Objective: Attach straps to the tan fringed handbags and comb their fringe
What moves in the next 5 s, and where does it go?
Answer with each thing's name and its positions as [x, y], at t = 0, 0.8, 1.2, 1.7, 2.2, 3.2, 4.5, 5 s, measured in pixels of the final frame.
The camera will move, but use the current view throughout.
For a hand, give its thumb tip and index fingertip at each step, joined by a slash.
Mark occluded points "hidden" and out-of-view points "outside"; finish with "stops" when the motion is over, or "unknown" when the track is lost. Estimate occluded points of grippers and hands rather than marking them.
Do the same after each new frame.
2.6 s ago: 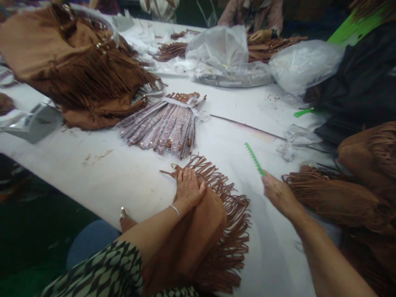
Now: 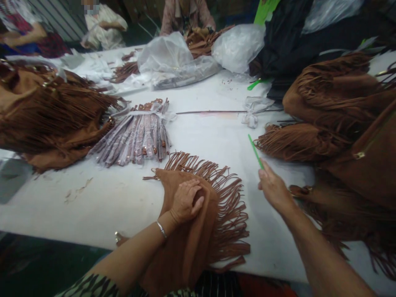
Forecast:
green wide-tooth comb: [237, 178] [223, 203] [243, 176] [217, 192] [263, 165] [208, 201] hidden [220, 192]
tan fringed handbag: [187, 224] [190, 230] [192, 228] [191, 227] [191, 231] [186, 215] [186, 210] [186, 208]
left hand: [203, 200]/[205, 189] [211, 209]/[214, 201] [210, 204]/[213, 196] [210, 204]/[211, 196] [209, 203]/[210, 196] [189, 172]/[189, 173] [180, 166]/[181, 166] [204, 189]/[202, 188]

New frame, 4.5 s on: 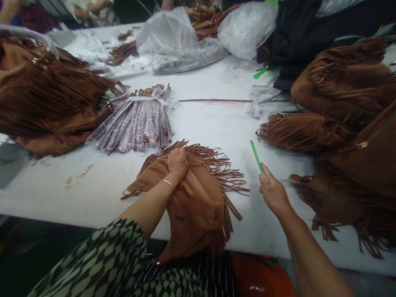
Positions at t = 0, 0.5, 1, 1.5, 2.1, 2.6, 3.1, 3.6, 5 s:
green wide-tooth comb: hidden [223, 180] [276, 168] [227, 175] [237, 169] [250, 155] [252, 142] [237, 157] [259, 196]
tan fringed handbag: [189, 196] [189, 194] [185, 193] [180, 194] [179, 197] [178, 195] [175, 197] [175, 196] [178, 190]
left hand: [183, 154]/[183, 155] [207, 177]/[205, 176] [202, 165]/[194, 170] [188, 170]/[181, 175] [210, 182]/[209, 175] [207, 188]/[207, 185] [207, 189]/[206, 185] [208, 190]/[207, 185] [203, 171]/[200, 173]

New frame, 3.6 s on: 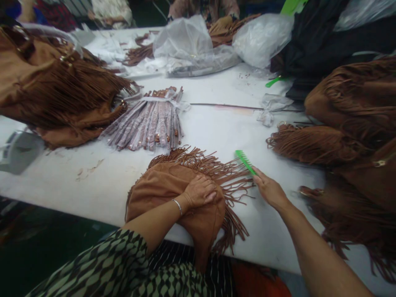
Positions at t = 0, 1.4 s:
green wide-tooth comb: [246, 164] [270, 206]
left hand: [215, 194]/[215, 190] [212, 175]/[208, 177]
right hand: [255, 177]/[253, 169] [269, 219]/[259, 217]

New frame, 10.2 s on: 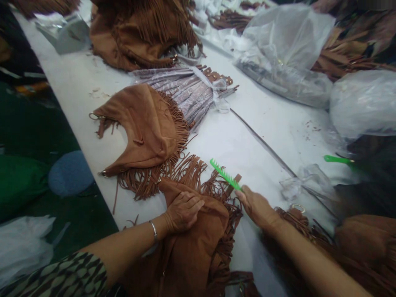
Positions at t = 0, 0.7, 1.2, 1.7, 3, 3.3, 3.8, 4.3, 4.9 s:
green wide-tooth comb: [226, 177] [268, 142] [193, 169] [244, 125] [185, 184] [235, 148] [265, 158] [252, 182] [241, 216]
tan fringed handbag: [191, 236] [189, 239] [194, 233] [196, 231] [191, 234] [189, 234] [187, 242] [192, 243] [187, 246]
right hand: [239, 191]/[242, 195] [268, 157]/[273, 161] [206, 180]/[206, 168] [245, 138]/[245, 140] [200, 192]/[195, 182] [237, 162]/[242, 155] [267, 174]/[269, 168] [255, 201]/[260, 193] [246, 245]/[247, 231]

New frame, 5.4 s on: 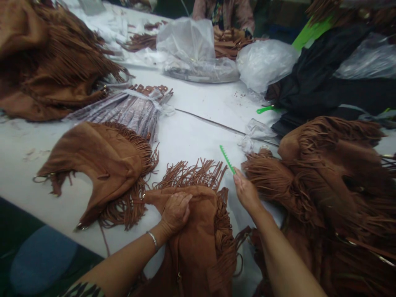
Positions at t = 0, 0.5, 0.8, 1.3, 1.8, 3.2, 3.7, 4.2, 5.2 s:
green wide-tooth comb: [228, 161] [223, 188] [228, 164] [219, 148] [227, 164] [241, 157] [203, 168] [200, 162] hidden
tan fringed handbag: [193, 235] [194, 235] [195, 233] [194, 235] [196, 230] [181, 237] [183, 235] [184, 236] [187, 239]
left hand: [185, 205]/[191, 196] [186, 204]/[191, 195] [185, 202]/[190, 193] [183, 203]/[187, 194] [225, 171]/[227, 172] [200, 163]/[202, 171] [207, 170]/[204, 177] [206, 168]/[206, 176] [207, 170]/[206, 175]
right hand: [237, 176]/[234, 169] [232, 201]/[230, 191] [233, 177]/[237, 170] [226, 161]/[228, 159] [240, 181]/[241, 166] [244, 159]/[245, 181] [214, 178]/[207, 181] [216, 178]/[210, 166] unknown

